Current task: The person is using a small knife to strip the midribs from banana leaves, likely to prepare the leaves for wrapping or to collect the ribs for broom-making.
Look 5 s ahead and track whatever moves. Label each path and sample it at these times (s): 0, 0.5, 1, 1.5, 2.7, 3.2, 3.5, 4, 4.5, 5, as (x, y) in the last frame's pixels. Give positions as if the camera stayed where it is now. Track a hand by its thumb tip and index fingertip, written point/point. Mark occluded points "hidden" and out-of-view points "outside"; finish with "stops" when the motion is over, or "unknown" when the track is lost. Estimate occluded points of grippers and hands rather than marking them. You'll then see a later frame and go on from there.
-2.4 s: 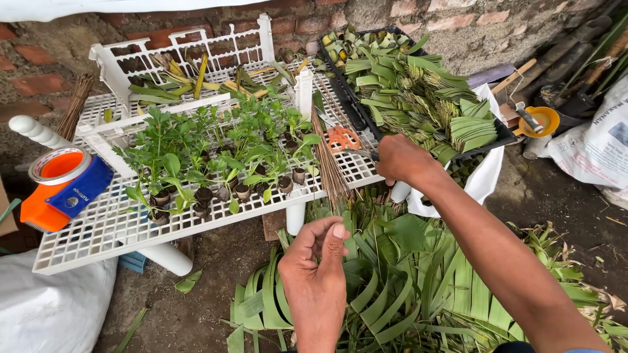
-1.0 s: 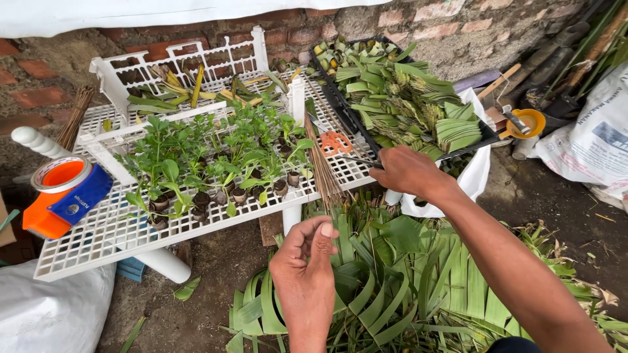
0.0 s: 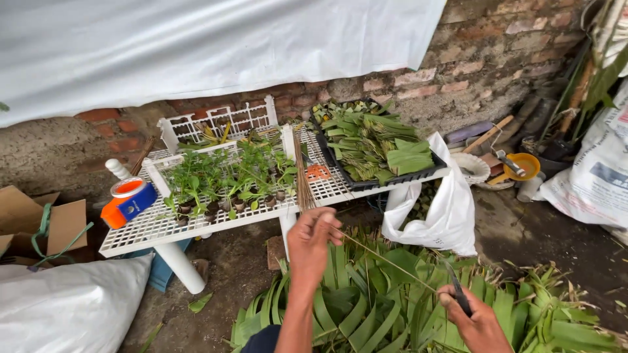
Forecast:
small black-handled knife: (458, 291) (536, 320) (523, 332) (506, 313) (492, 319) (509, 328) (519, 333) (538, 343) (522, 339) (510, 335)
thin brown leaf midrib: (378, 255) (412, 277) (355, 287) (369, 312) (453, 339) (428, 324) (415, 316) (394, 303) (394, 296) (480, 337)
left hand: (331, 219)/(334, 210) (321, 230)/(317, 215) (453, 320)/(450, 290) (435, 310)/(442, 307) (438, 338)/(445, 346) (440, 323)/(444, 316) (452, 315)/(454, 309) (463, 326)/(465, 321) (470, 333)/(473, 328) (471, 337)/(472, 333)
right hand: (444, 299)/(437, 300) (521, 329)/(512, 322) (503, 329)/(497, 320) (476, 319)/(472, 291) (466, 333)/(465, 342) outside unknown

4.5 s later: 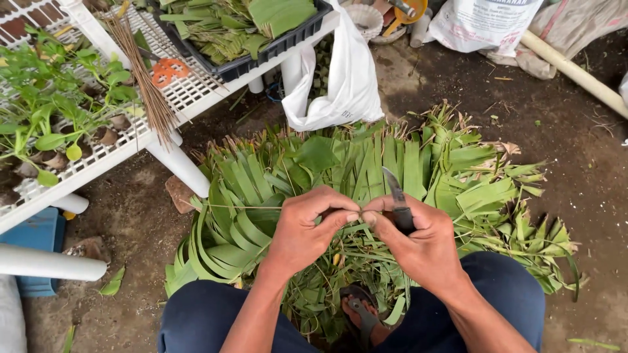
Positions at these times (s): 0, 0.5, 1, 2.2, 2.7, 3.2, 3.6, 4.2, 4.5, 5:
small black-handled knife: (399, 203) (390, 204) (372, 216) (376, 230) (369, 236) (380, 226) (382, 223) (387, 221) (389, 229) (382, 229)
thin brown leaf midrib: (270, 208) (363, 217) (364, 219) (367, 226) (362, 231) (372, 223) (374, 221) (383, 223) (372, 221) (375, 224)
left hand: (354, 217)/(356, 210) (354, 221)/(355, 215) (358, 221)/(357, 218) (363, 226)/(360, 226) (363, 229)/(362, 231) (365, 224)/(364, 222) (368, 224)/(366, 222) (378, 216)/(379, 219) (360, 218)/(365, 216) (367, 228)/(370, 224)
right hand: (371, 220)/(366, 216) (391, 225)/(378, 212) (376, 237)/(374, 217) (378, 243)/(383, 224) (379, 243)/(384, 223) (380, 236)/(385, 219) (386, 233)/(390, 216) (391, 227)/(385, 226) (389, 234)/(383, 235) (383, 234)/(385, 218)

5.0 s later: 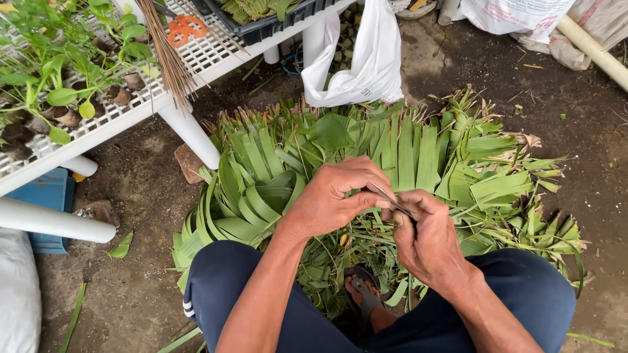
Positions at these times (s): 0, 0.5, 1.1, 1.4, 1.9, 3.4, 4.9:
small black-handled knife: (399, 208) (400, 208) (396, 209) (405, 208) (394, 202) (388, 197) (383, 196)
thin brown leaf midrib: (394, 203) (393, 201) (396, 208) (395, 201) (407, 200) (409, 197) (443, 216)
left hand: (386, 206)/(391, 202) (384, 201)/(389, 198) (378, 201)/(383, 197) (362, 194)/(364, 188) (368, 195)/(374, 182) (362, 183)/(369, 174) (359, 188)/(359, 177)
right hand: (400, 214)/(404, 197) (400, 215)/(404, 186) (400, 215)/(400, 186) (408, 220)/(415, 191) (399, 212)/(397, 184) (397, 205)/(393, 175) (386, 209)/(393, 182)

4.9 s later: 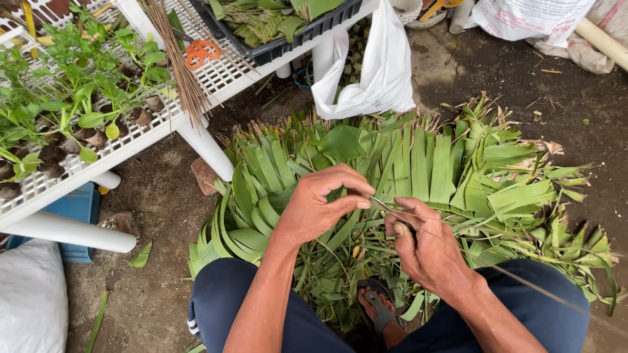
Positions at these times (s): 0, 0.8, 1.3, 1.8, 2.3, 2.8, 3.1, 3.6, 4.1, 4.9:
small black-handled knife: (394, 214) (398, 204) (401, 210) (397, 207) (410, 200) (393, 200) (390, 196) (375, 209) (369, 218) (355, 235)
thin brown leaf midrib: (456, 235) (487, 207) (421, 217) (470, 233) (483, 218) (494, 258) (436, 282) (390, 154) (368, 183) (326, 237)
left hand: (370, 207)/(370, 195) (379, 201)/(380, 198) (376, 208)/(385, 188) (371, 205)/(376, 204) (372, 200)/(375, 196) (382, 205)/(388, 204) (372, 196)/(377, 196) (360, 196)/(370, 183) (372, 220)/(384, 213) (281, 192)/(266, 193)
right hand: (399, 227)/(405, 200) (398, 220)/(403, 188) (405, 216)/(409, 190) (397, 225)/(401, 196) (409, 217)/(413, 198) (396, 217)/(400, 194) (395, 210)/(392, 196) (388, 227)/(378, 218) (360, 240)/(352, 237) (355, 251)/(339, 252)

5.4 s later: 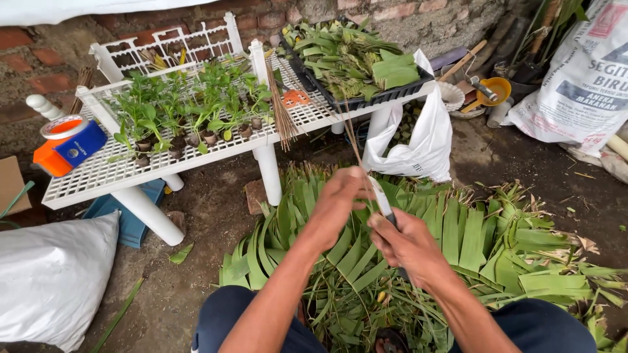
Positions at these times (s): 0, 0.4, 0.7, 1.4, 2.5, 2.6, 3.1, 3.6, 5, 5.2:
small black-handled knife: (389, 216) (359, 219) (356, 226) (360, 171) (292, 102) (306, 89) hidden hidden (355, 75) (380, 114)
thin brown leaf midrib: (359, 167) (304, 177) (277, 150) (311, 115) (273, 96) hidden hidden hidden hidden hidden
thin brown leaf midrib: hidden hidden hidden hidden hidden hidden hidden hidden (331, 68) (351, 103)
left hand: (353, 171)/(362, 174) (290, 154)/(301, 156) (270, 141)/(281, 143) (328, 141)/(338, 146) (245, 107)/(263, 106) (245, 107)/(263, 103) (249, 105)/(263, 105) (248, 105)/(265, 108) (268, 111)/(285, 113) (317, 129)/(325, 131)
right hand: (375, 222)/(372, 233) (346, 229)/(340, 226) (344, 237)/(342, 245) (346, 180)/(345, 180) (279, 93)/(297, 112) (295, 92)/(308, 100) (317, 89)/(318, 87) (316, 93)/(319, 90) (340, 91)/(339, 87) (362, 130)/(355, 125)

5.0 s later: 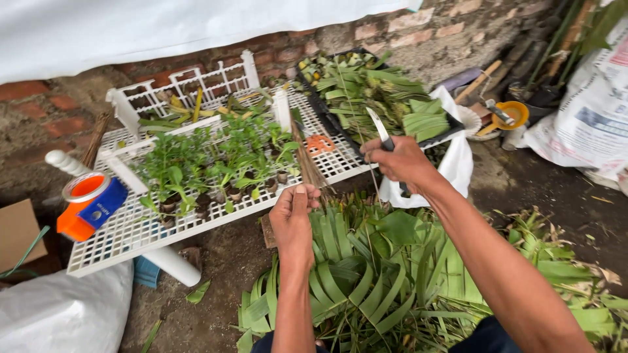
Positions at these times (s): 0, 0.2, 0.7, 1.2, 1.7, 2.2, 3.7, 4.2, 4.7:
small black-handled knife: (386, 140) (417, 188) (451, 252) (477, 265) (502, 267) (482, 260) (468, 264) (474, 248) (479, 294)
thin brown leaf midrib: (359, 132) (384, 175) (388, 222) (399, 217) (382, 236) (367, 242) (444, 247) (404, 247) (396, 243)
left hand: (300, 188)/(316, 188) (350, 204)/(356, 200) (379, 201)/(388, 199) (443, 234)/(436, 231) (458, 255)/(462, 251) (448, 250)/(451, 242) (433, 240)/(435, 232) (365, 189)/(364, 184) (349, 195)/(349, 189)
right hand: (371, 158)/(367, 150) (398, 206)/(388, 197) (431, 264)/(417, 254) (462, 267)/(458, 259) (472, 266)/(470, 250) (462, 259)/(466, 257) (462, 277)/(449, 283) (461, 255)/(444, 256) (462, 312)/(450, 308)

